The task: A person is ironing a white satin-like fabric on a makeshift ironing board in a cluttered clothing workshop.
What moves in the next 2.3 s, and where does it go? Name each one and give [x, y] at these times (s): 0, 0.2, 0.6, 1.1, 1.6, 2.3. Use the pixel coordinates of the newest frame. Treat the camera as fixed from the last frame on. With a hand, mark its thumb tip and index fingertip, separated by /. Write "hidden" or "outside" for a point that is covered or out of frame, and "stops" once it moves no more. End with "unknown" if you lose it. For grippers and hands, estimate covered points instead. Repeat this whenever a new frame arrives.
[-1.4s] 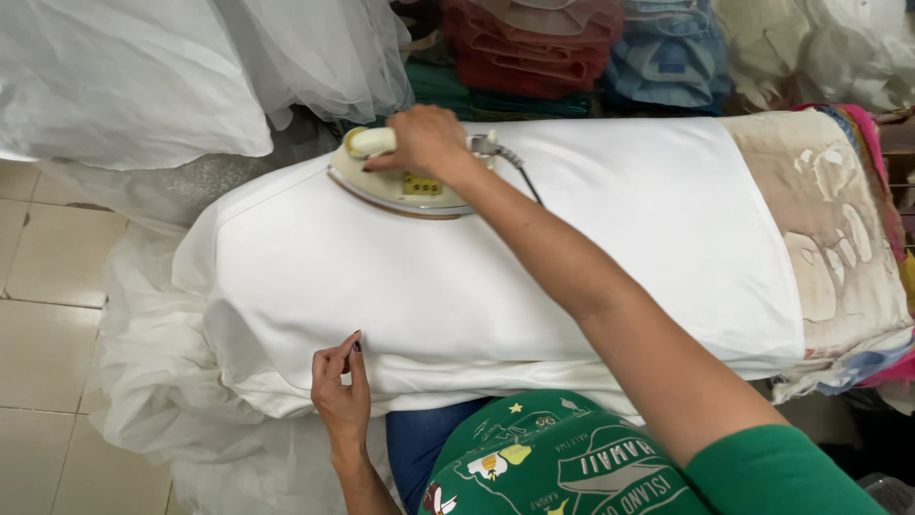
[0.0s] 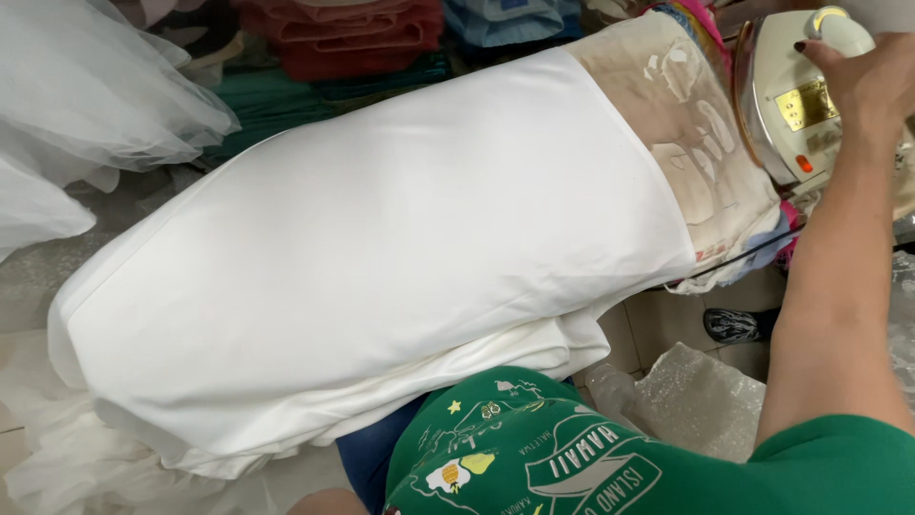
white satin fabric: [379, 250] [379, 250] [379, 250] [379, 250] [415, 248] [417, 240]
right hand: [793, 33]/[855, 64] [800, 14]/[884, 30] outside/[793, 6] [669, 139]/[699, 134] [643, 159]/[651, 164] [644, 133]/[643, 131]

